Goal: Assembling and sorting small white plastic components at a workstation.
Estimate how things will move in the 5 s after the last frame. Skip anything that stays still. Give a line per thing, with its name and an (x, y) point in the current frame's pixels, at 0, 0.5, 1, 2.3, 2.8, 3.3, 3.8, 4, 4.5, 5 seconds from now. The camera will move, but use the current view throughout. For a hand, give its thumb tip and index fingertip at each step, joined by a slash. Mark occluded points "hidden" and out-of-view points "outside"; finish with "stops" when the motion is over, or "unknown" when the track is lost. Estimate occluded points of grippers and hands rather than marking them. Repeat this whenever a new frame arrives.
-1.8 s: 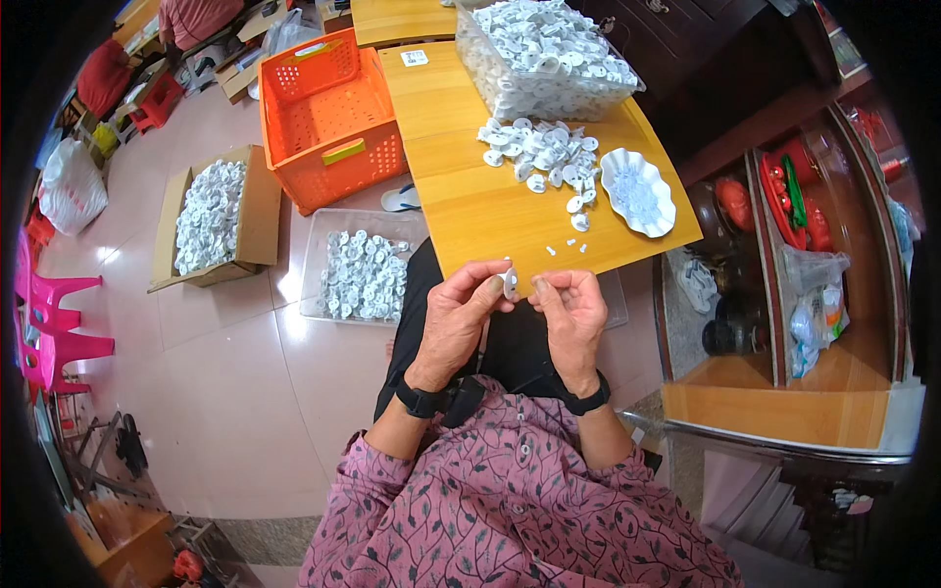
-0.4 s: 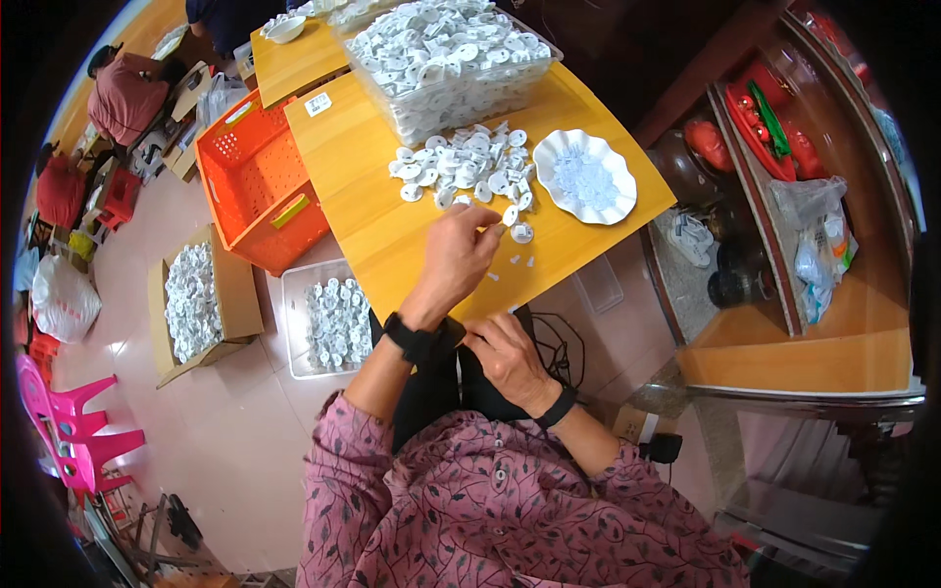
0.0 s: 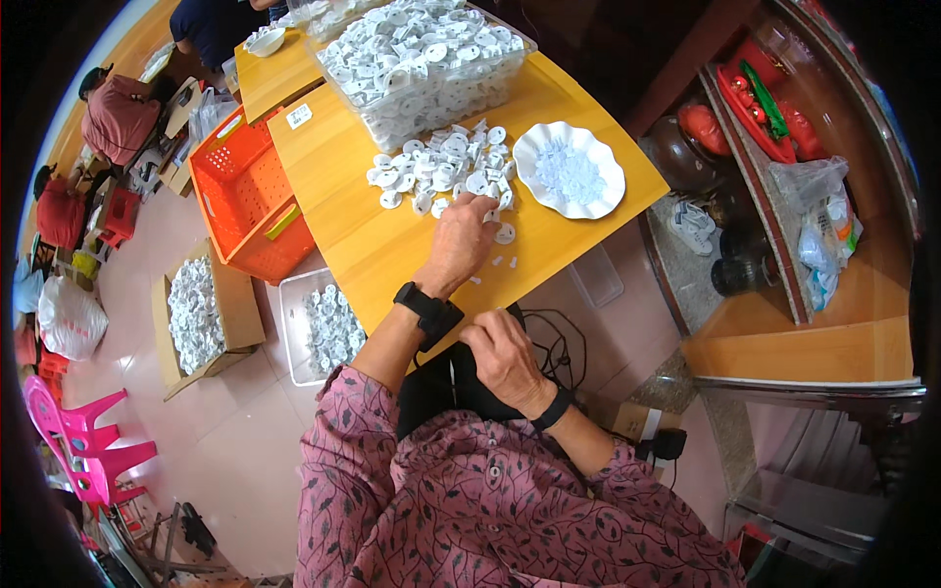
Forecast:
white plastic disc: (490, 215) (474, 239) (434, 287) (426, 299) (433, 304) (430, 304) (424, 306) stops
small white plastic pin: hidden (495, 302) (477, 294) (457, 301) (447, 299) (443, 302) (444, 310) stops
left hand: (493, 225)/(496, 206) (474, 248)/(471, 227) (435, 287)/(438, 273) (423, 310)/(428, 282) (428, 317)/(432, 287) (428, 319)/(430, 289) (419, 316)/(423, 287) (421, 318)/(425, 289) (429, 325)/(426, 295) (432, 330)/(429, 299)
right hand: (473, 342)/(470, 334) (500, 307)/(499, 292) (483, 297)/(476, 285) (463, 298)/(463, 291) (452, 303)/(451, 292) (447, 307)/(446, 296) (452, 312)/(454, 304) (447, 312)/(451, 305) (444, 312)/(449, 308) (440, 318)/(446, 313)

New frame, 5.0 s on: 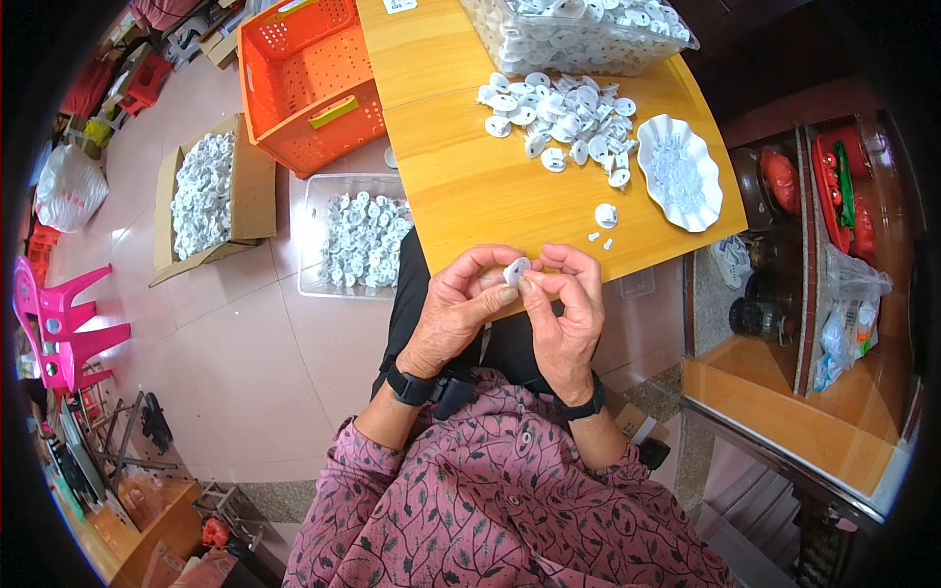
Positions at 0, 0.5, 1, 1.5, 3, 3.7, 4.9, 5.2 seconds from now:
left hand: (511, 291)/(514, 255) (505, 283)/(507, 252) (510, 287)/(513, 258) (512, 291)/(513, 260) (514, 286)/(516, 260) (508, 281)/(511, 257) (330, 259)/(324, 253) (355, 238)/(349, 227)
right hand: (526, 281)/(536, 278) (528, 282)/(536, 273) (531, 282)/(538, 278) (529, 283)/(538, 281) (530, 282)/(535, 278) (527, 281)/(533, 279) (607, 278)/(610, 270) (585, 304)/(588, 283)

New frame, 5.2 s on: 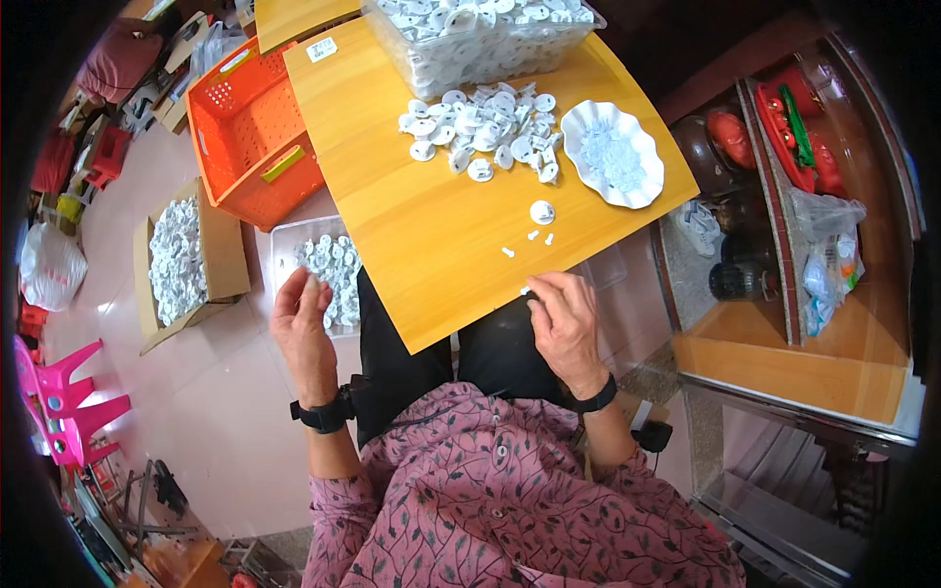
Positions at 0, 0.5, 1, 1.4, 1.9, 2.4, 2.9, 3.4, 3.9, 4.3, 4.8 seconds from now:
white plastic disc: (541, 212) (543, 214) (521, 232) (501, 247) (479, 282) (477, 285) (477, 290) (471, 290) stops
small white plastic pin: (525, 291) (534, 289) (544, 287) (539, 282) (498, 286) (492, 289) (489, 291) (485, 292) (481, 292) hidden hidden
left hand: (312, 280)/(308, 271) (537, 225)/(537, 205) (529, 227)/(532, 220) (493, 251)/(500, 232) (459, 290)/(476, 261) (456, 293)/(469, 265) stops
right hand: (540, 302)/(537, 282) (537, 298)/(533, 290) (548, 288)/(550, 282) (547, 282)/(546, 271) (503, 292)/(504, 282) (495, 297)/(502, 291) (492, 299)/(500, 294) (485, 303)/(491, 294) (486, 300)/(496, 296) (487, 298)/(497, 295) (485, 298)/(487, 301)

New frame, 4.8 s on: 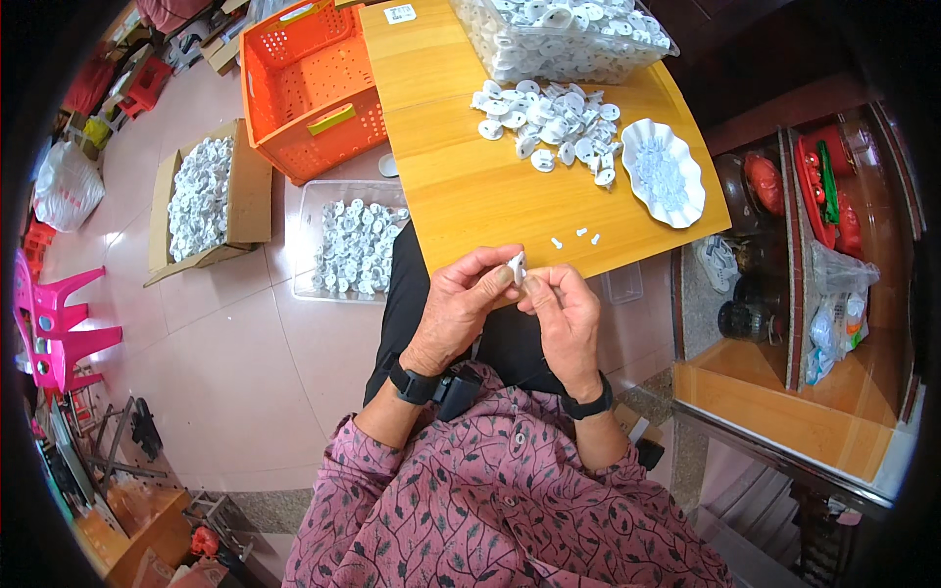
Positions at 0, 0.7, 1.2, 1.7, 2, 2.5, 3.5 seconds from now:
white plastic disc: (516, 268) (507, 267) (323, 255) hidden hidden hidden hidden
white plastic disc: (543, 160) (543, 160) (543, 160) (543, 160) (541, 162) (533, 190) (512, 265)
small white plastic pin: (556, 241) (556, 241) (554, 241) (550, 258) (547, 269) (551, 281) (530, 276)
left hand: (503, 271)/(515, 251) (493, 270)/(506, 249) (325, 257)/(326, 248) (440, 182)/(441, 175) (544, 173)/(546, 155) (536, 187)/(533, 174) (489, 267)/(500, 252)
right hand: (531, 281)/(531, 284) (526, 279)/(529, 279) (568, 267)/(566, 246) (565, 294)/(559, 261) (560, 293)/(555, 272) (562, 293)/(560, 284) (539, 281)/(546, 274)

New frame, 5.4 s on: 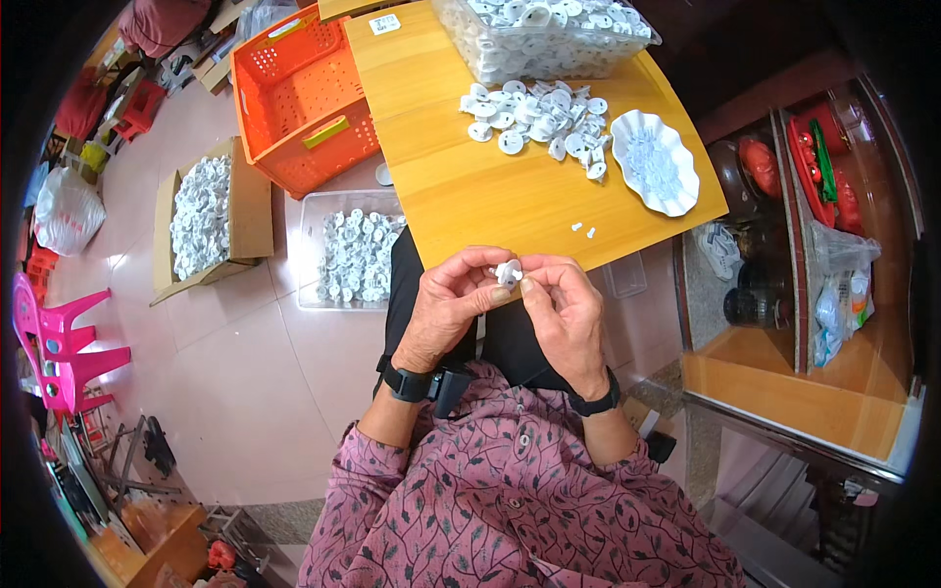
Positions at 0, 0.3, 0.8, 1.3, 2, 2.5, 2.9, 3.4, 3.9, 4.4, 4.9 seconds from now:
white plastic disc: (507, 273) (507, 279) (509, 281) (434, 252) hidden hidden hidden hidden hidden hidden hidden
white plastic disc: (510, 143) (510, 143) (510, 143) (510, 143) (510, 143) (516, 139) (513, 185) (508, 257) (521, 267) stops
small white plastic pin: (576, 226) (576, 226) (576, 226) (576, 226) hidden hidden hidden (539, 279) hidden hidden hidden
left hand: (504, 293)/(506, 258) (508, 299)/(509, 263) (512, 303)/(515, 271) (428, 264)/(427, 238) (397, 194)/(392, 186) (513, 151)/(510, 137) (528, 193)/(524, 183) (506, 251)/(501, 252) (509, 276)/(508, 258) (515, 286)/(514, 254) (515, 292)/(512, 259)
right hand: (525, 284)/(530, 278) (524, 285)/(531, 279) (525, 283)/(531, 280) (536, 276)/(539, 272) (560, 268)/(563, 239) (526, 302)/(530, 276) (541, 299)/(540, 292) (546, 284)/(549, 281) (537, 278)/(540, 274) stops

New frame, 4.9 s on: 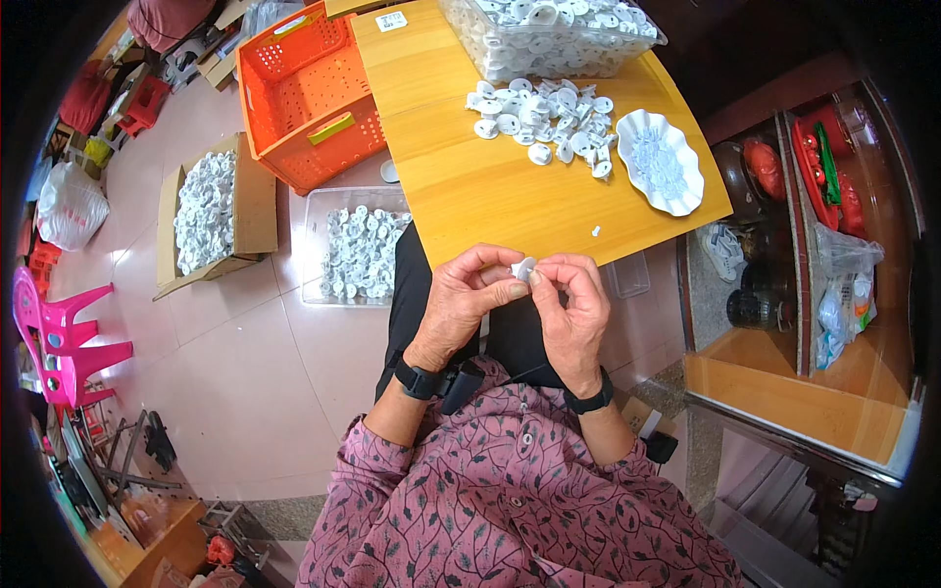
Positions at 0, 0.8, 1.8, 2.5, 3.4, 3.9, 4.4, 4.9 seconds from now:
white plastic disc: (523, 269) (514, 271) (415, 237) hidden hidden hidden hidden hidden
white plastic disc: (540, 153) (540, 153) (540, 153) (540, 153) (536, 190) (524, 251) (524, 263) (524, 265)
small white plastic pin: (595, 231) (595, 231) (595, 231) hidden hidden (554, 265) (539, 266) (536, 267)
left hand: (520, 288)/(518, 256) (517, 288)/(514, 261) (412, 247)/(410, 230) (413, 173)/(412, 169) (534, 194)/(534, 181) (505, 256)/(517, 233) (505, 270)/(518, 245) (506, 270)/(518, 246)
right hand: (537, 276)/(544, 273) (532, 279)/(539, 274) (573, 264)/(576, 256) (573, 284)/(576, 252) (565, 284)/(568, 278) (559, 272)/(564, 269) (542, 273)/(547, 271) (540, 273)/(545, 271)

